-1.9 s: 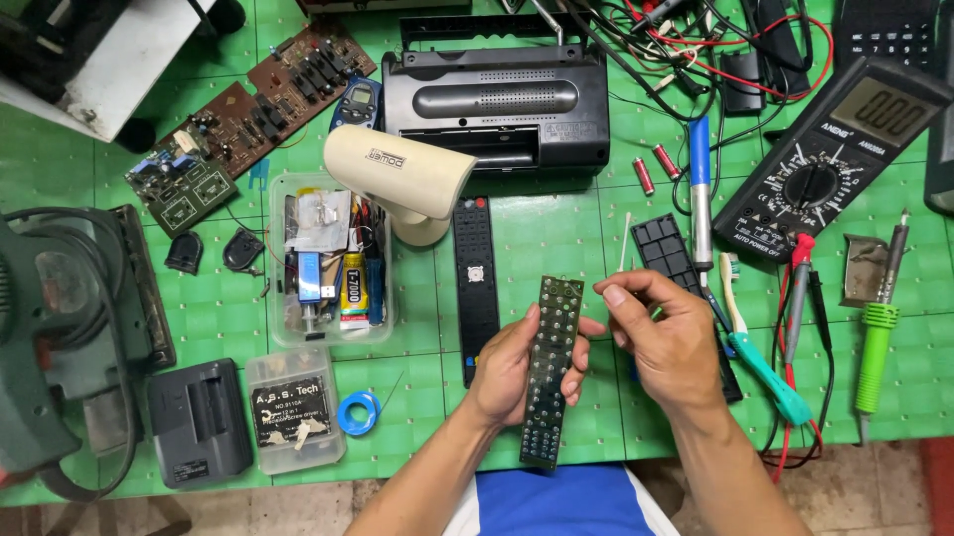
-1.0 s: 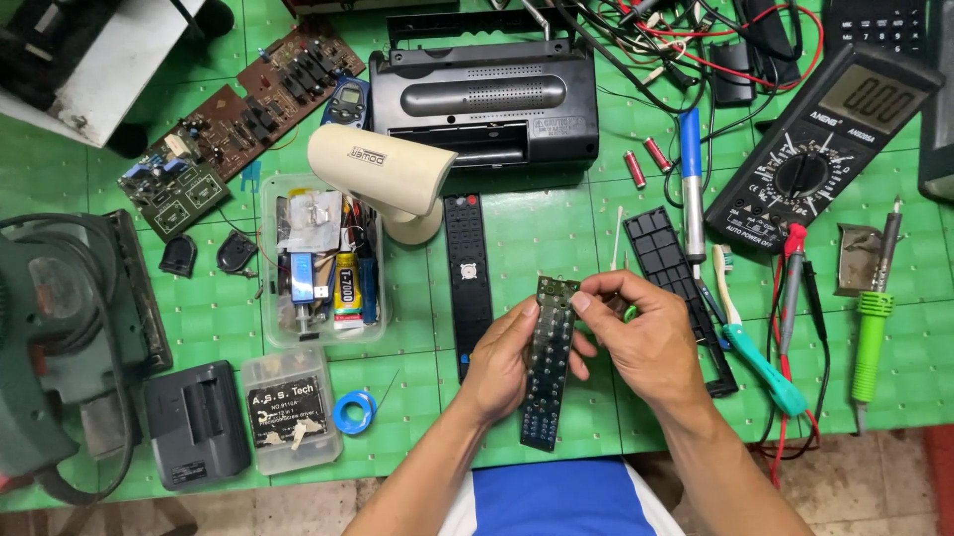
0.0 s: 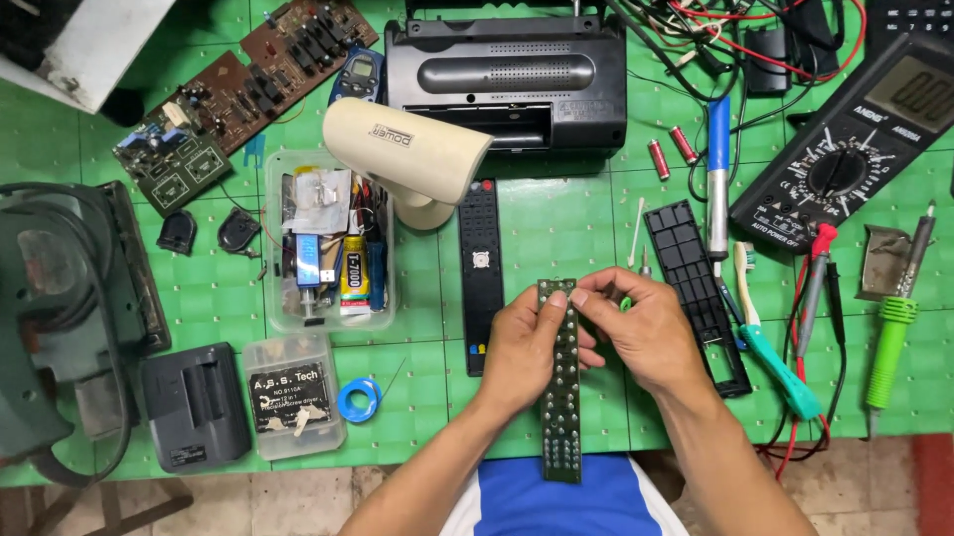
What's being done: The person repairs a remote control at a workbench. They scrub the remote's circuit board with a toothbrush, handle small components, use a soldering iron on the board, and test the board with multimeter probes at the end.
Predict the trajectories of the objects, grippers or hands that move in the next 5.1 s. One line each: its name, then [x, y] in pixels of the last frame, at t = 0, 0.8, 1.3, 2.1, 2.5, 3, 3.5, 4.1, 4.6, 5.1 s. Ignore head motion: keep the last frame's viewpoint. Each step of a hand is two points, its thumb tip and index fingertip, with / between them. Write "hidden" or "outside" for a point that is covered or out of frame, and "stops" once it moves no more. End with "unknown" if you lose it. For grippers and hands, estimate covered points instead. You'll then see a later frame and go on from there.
left hand: [558, 293]/[571, 310] [572, 312]/[582, 334] [573, 311]/[583, 334] [572, 310]/[583, 332] [573, 311]/[583, 330] [575, 309]/[587, 333] [569, 305]/[585, 331] [573, 309]/[583, 331] [568, 302]/[578, 325] [568, 301]/[580, 323]
right hand: [578, 292]/[578, 285] [615, 305]/[601, 305] [607, 298]/[608, 310] [616, 288]/[608, 294] [605, 292]/[597, 295] [594, 286]/[589, 301] [582, 308]/[583, 308] [580, 314]/[579, 305] [607, 299]/[600, 305] [602, 295]/[597, 306]

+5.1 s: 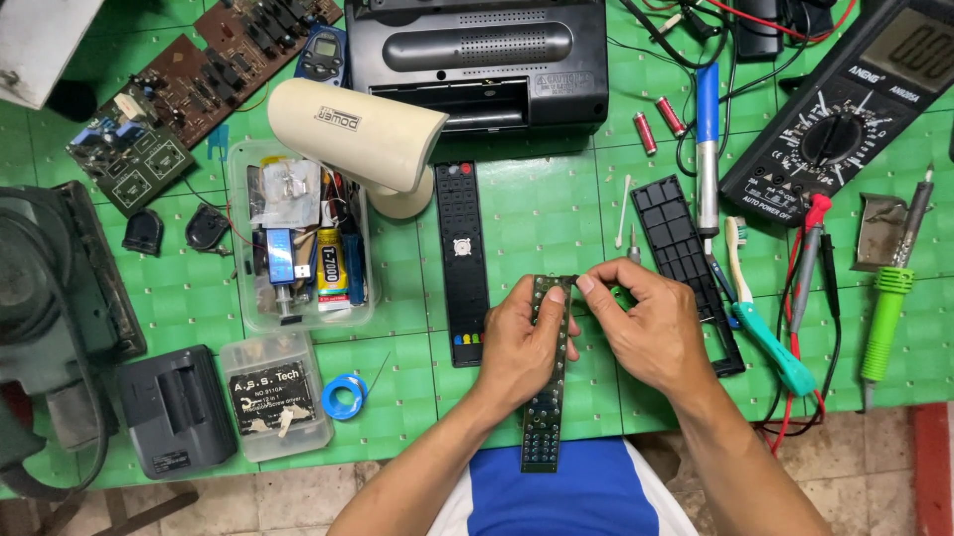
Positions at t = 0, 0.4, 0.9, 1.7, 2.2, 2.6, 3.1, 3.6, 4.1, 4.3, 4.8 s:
white cotton swab: [623, 210] [623, 210] [623, 210] [623, 210] [623, 210] [623, 210] [623, 210] [608, 204] [629, 230] [619, 270] [590, 282]
right hand: [587, 280]/[582, 291] [586, 281]/[582, 290] [594, 282]/[587, 289] [588, 281]/[585, 298] [586, 283]/[584, 301] [587, 281]/[581, 295] [599, 282]/[595, 261] [619, 222]/[630, 225] [642, 248]/[625, 217] [630, 272]/[616, 264] [589, 279]/[586, 273]

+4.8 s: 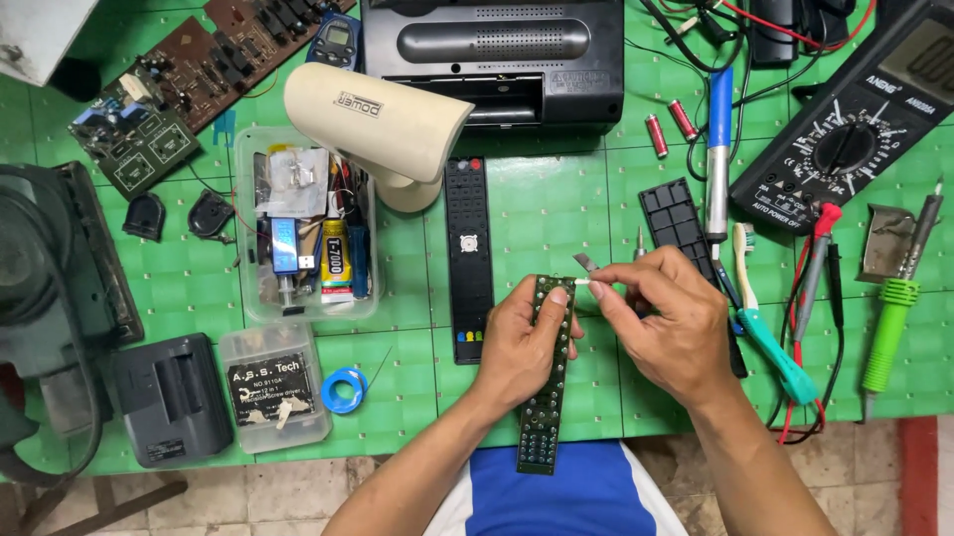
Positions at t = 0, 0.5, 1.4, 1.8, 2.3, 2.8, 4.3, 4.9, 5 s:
white cotton swab: [602, 283] [597, 284] [599, 285] [599, 285] [614, 274] [621, 244] [591, 285] [639, 275] [639, 279]
right hand: [600, 281]/[597, 274] [592, 282]/[588, 280] [590, 283]/[588, 282] [591, 283]/[586, 281] [609, 272]/[604, 268] [624, 241]/[604, 230] [583, 280]/[579, 283] [646, 274]/[631, 268] [642, 280]/[633, 271]

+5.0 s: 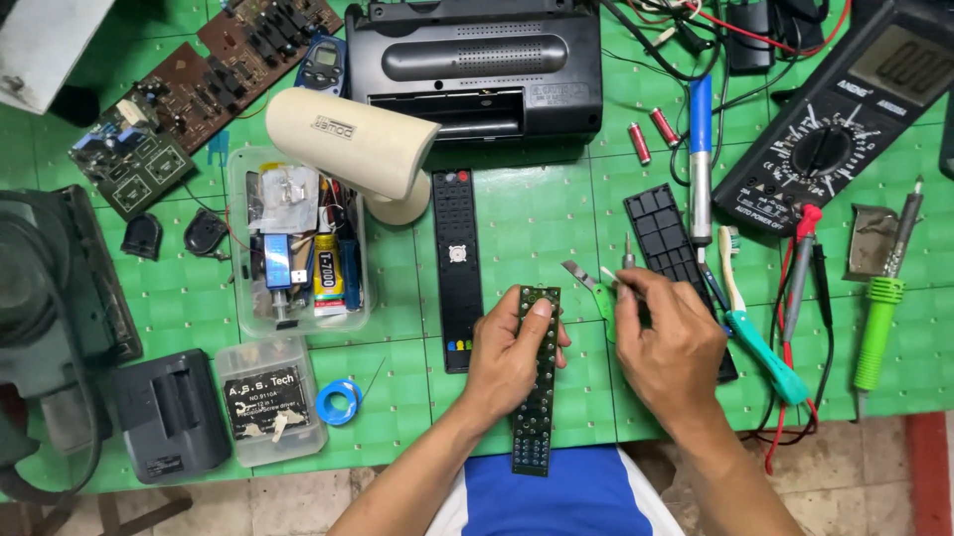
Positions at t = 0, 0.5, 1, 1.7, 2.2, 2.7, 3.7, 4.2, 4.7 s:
long green remote circuit board: [535, 380] [538, 386] [539, 379] [547, 371] stops
black multimeter probe: [821, 280] [821, 280] [821, 280] [821, 280] [821, 280] [821, 280] [820, 270] [883, 250] [835, 168]
left hand: [541, 302]/[556, 319] [536, 311]/[559, 322] [535, 307]/[523, 340] [532, 308]/[536, 274] [524, 315]/[541, 277] [531, 315]/[543, 280] stops
right hand: [627, 285]/[618, 277] [613, 279]/[608, 274] [562, 375]/[561, 361] [562, 363]/[561, 361] [559, 358]/[557, 355] [556, 359]/[564, 350] [826, 288]/[842, 273] [869, 246]/[885, 249] [820, 163]/[846, 147]

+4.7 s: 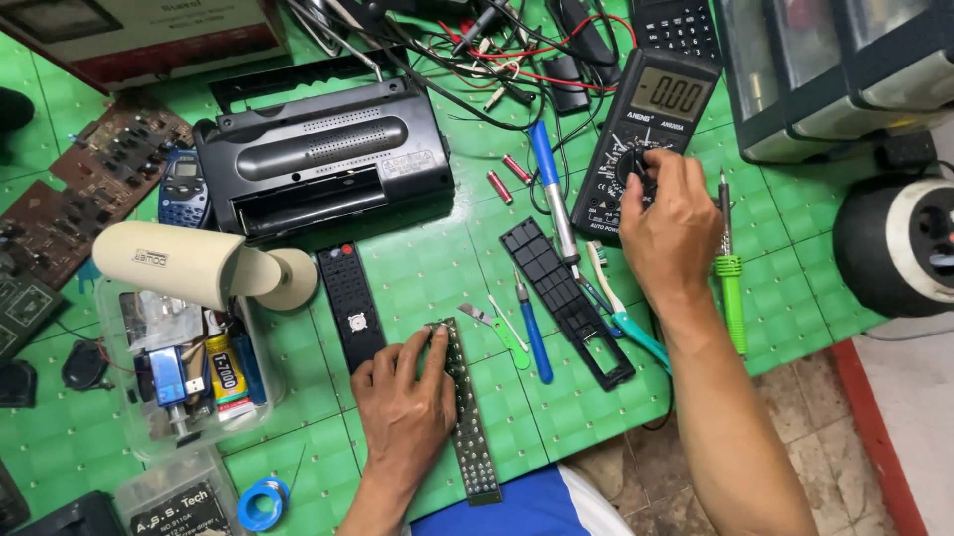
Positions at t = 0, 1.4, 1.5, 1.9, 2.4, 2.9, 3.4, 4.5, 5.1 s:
black multimeter probe: [645, 179] [641, 171] [644, 168] [644, 168] [652, 174] [645, 172] [645, 172] [681, 213] [677, 281]
right hand: [635, 177]/[648, 161] [630, 158]/[637, 165] [627, 154]/[637, 169] [629, 167]/[635, 164] [623, 163]/[642, 180] [623, 167]/[638, 173] [622, 171]/[641, 174] [662, 204]/[652, 211] [665, 281]/[690, 284]

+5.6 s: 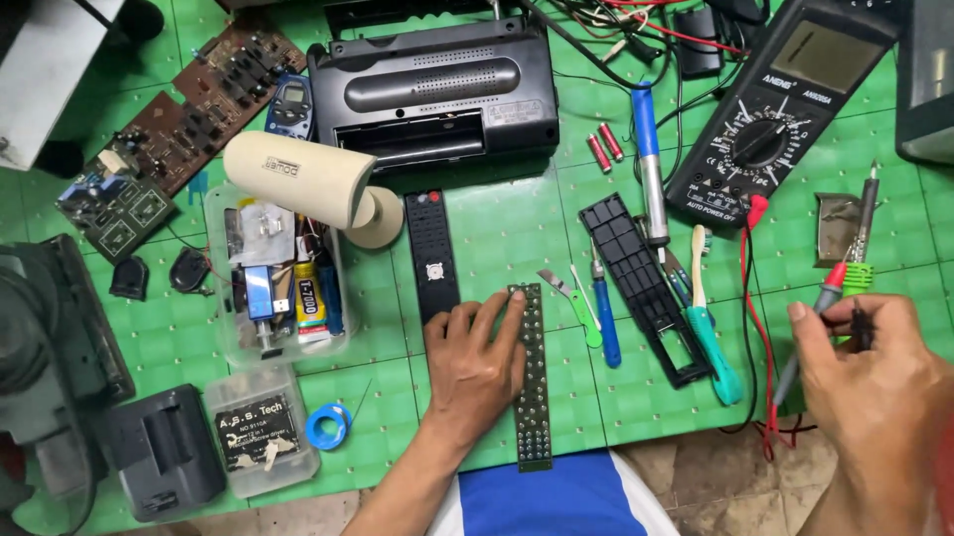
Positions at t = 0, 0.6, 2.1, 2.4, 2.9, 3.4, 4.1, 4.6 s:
red and grey multimeter probe: [811, 328] [765, 455] [465, 282] [455, 272] [459, 265] [459, 270] stops
black multimeter probe: [862, 331] [839, 463] [587, 318] [582, 306] [600, 329] [574, 324] [563, 317] [564, 318]
blue-handled small screwdriver: [604, 307] [604, 307] [604, 307] [604, 307] [606, 298] [605, 295] [603, 288] [602, 280]
left hand: [508, 333]/[519, 296] [577, 379]/[568, 378] [493, 266]/[498, 264] [476, 252]/[490, 267] [484, 247]/[484, 269] [484, 253]/[489, 270] stops
right hand: [803, 308]/[841, 315] [745, 438]/[763, 451] [576, 316]/[569, 277] [586, 318]/[565, 308] [599, 319]/[580, 311] [557, 311]/[562, 294] [550, 314]/[555, 297] [549, 315]/[552, 300]

